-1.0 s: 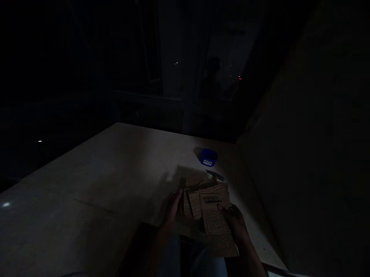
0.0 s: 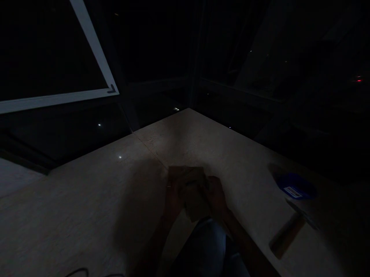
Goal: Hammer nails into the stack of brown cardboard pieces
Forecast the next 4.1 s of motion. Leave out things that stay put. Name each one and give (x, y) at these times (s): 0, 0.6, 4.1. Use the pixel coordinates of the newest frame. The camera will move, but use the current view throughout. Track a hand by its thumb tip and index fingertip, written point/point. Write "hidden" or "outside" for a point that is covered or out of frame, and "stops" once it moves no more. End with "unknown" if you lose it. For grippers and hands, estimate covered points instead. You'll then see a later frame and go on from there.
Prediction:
bunch of small dark nails: (193, 183) hidden (198, 159)
left hand: (184, 188)/(178, 176) (193, 189)/(189, 174) (192, 188)/(189, 176)
right hand: (202, 183)/(202, 177) (192, 185)/(187, 182) (192, 181)/(191, 174)

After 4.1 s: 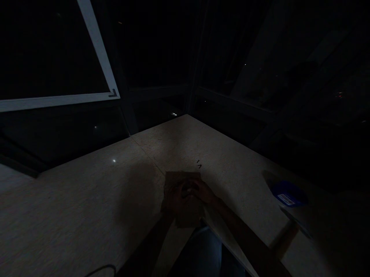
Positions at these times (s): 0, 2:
right hand: (189, 187)/(188, 180) (190, 176)/(188, 172)

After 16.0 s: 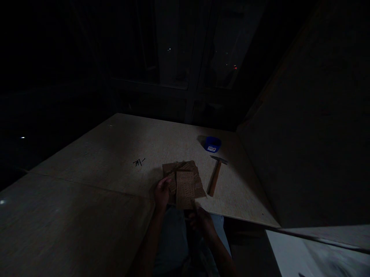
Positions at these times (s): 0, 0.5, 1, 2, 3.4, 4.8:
left hand: (169, 179)/(168, 178) (168, 181)/(167, 180) (168, 177)/(167, 177) (183, 169)/(184, 167) (186, 172)/(188, 171) (188, 171)/(189, 170)

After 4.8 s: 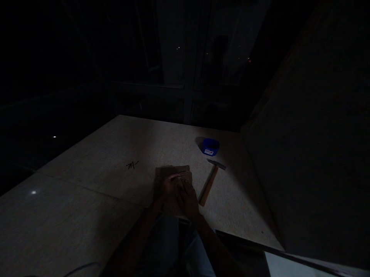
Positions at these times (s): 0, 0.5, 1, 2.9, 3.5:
wooden-handled hammer: (210, 181) (210, 181) (210, 181) hidden (183, 184)

